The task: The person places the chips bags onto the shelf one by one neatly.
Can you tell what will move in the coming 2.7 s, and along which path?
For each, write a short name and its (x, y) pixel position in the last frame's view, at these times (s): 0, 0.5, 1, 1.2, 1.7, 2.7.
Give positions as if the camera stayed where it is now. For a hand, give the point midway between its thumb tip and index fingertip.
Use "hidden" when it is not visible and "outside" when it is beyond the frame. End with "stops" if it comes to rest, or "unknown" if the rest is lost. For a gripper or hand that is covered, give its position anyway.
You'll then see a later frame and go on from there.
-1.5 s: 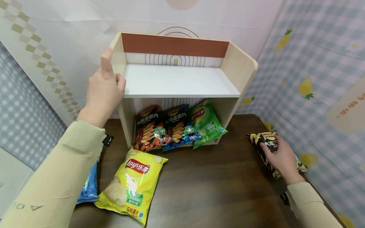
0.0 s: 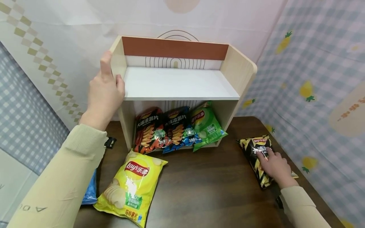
black and yellow chips bag: (263, 160) (265, 162) (264, 160) (263, 160) (263, 159) (265, 142)
right hand: (265, 150) (275, 157) (277, 162) (277, 161) (275, 162) (275, 140)

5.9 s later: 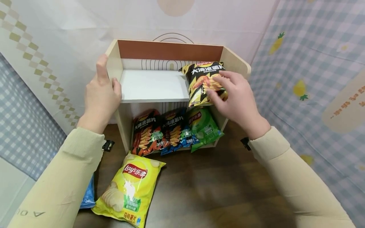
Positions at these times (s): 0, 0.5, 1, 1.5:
black and yellow chips bag: (206, 82) (207, 78) stops
right hand: (211, 85) (206, 91) (204, 87) (208, 91)

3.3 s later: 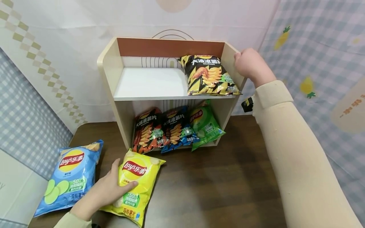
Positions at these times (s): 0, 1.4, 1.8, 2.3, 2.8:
yellow Lay's chips bag: (131, 186) (141, 184) (147, 172) (153, 142) (155, 107)
left hand: (129, 170) (142, 169) (144, 159) (145, 134) (147, 101)

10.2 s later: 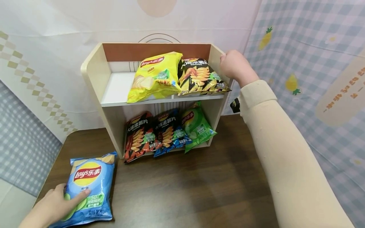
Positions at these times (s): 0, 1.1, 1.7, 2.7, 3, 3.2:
light blue Lay's chips bag: (87, 188) (86, 188) (99, 175) (121, 141) (122, 122) hidden
left hand: (77, 189) (75, 183) (89, 172) (112, 144) (113, 128) unknown

